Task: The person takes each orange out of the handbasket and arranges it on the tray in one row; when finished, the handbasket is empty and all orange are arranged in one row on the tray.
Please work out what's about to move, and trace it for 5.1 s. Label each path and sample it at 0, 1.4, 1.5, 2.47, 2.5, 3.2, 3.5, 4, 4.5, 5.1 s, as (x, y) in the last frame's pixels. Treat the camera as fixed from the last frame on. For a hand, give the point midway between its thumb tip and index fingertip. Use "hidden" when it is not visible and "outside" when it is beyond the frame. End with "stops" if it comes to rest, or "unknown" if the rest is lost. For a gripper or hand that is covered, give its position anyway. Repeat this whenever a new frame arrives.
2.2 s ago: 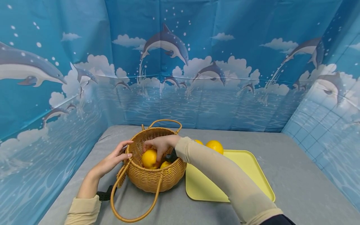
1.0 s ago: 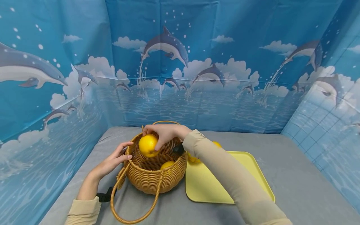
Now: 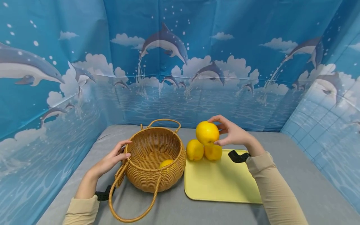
orange: (207, 133) (237, 151) (237, 152) stops
right hand: (216, 132) (245, 150) (245, 151) (240, 152) (240, 152) (239, 151) (241, 149) (240, 150) (241, 149) (243, 147)

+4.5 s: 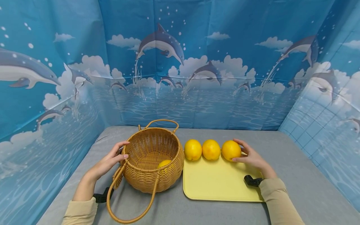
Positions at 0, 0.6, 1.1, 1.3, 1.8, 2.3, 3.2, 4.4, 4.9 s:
right hand: (239, 148) (241, 146) (225, 134) (209, 132) (177, 139) (165, 146) (165, 160) stops

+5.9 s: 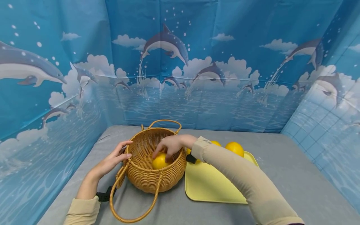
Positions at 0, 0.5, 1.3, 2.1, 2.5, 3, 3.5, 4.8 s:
orange: (161, 162) (161, 161) (161, 161) (160, 159) (163, 152) (183, 135) (221, 131) (253, 159)
right hand: (164, 159) (166, 161) (166, 161) (165, 159) (168, 150) (192, 131) (230, 128) (260, 152)

